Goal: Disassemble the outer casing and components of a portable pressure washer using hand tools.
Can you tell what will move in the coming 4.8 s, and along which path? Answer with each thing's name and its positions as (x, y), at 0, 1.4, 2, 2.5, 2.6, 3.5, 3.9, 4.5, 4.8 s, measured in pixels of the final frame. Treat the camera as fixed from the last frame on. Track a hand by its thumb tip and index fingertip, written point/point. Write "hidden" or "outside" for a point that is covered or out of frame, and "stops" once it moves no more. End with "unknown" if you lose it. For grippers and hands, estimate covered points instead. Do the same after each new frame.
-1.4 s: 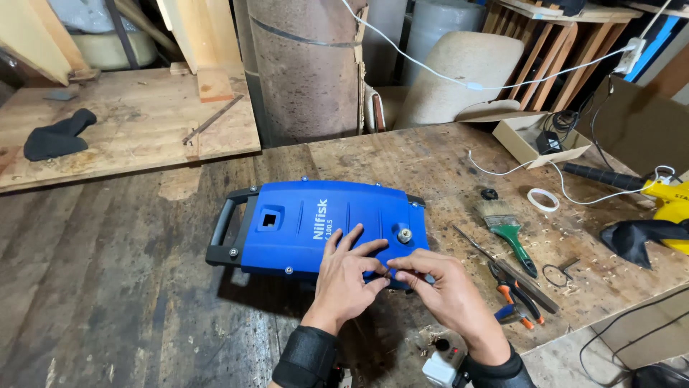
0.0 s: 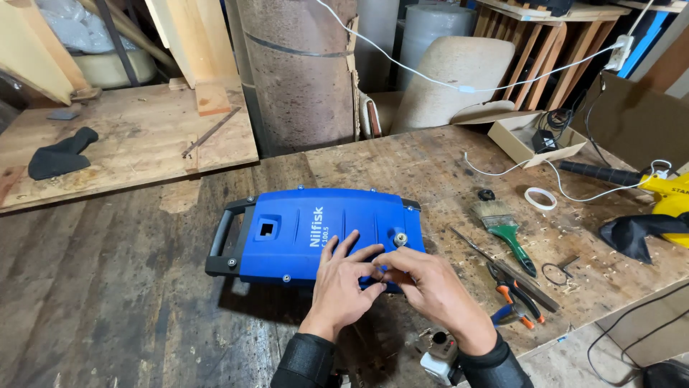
right hand: (398, 280)/(379, 264) (403, 284)/(388, 274) (377, 268)/(396, 273) (401, 278)/(381, 257) (400, 279)/(378, 262) (382, 274)/(396, 273) (382, 272)/(399, 276) (385, 279)/(396, 281) (395, 288)/(381, 272)

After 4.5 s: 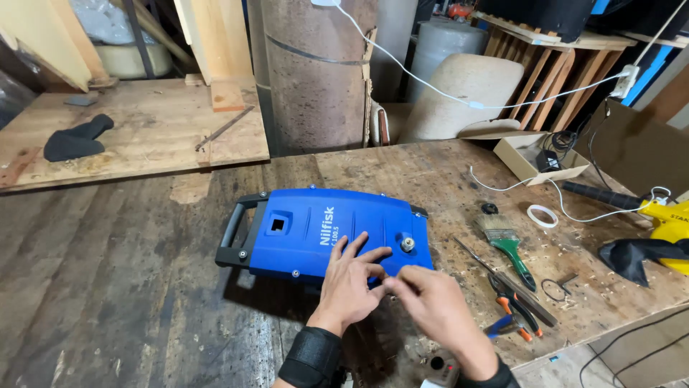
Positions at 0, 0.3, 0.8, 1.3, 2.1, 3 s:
right hand: (392, 278)/(403, 281) (403, 288)/(389, 272) (388, 284)/(394, 279) (380, 267)/(395, 274) (383, 267)/(393, 273) (390, 261)/(405, 283)

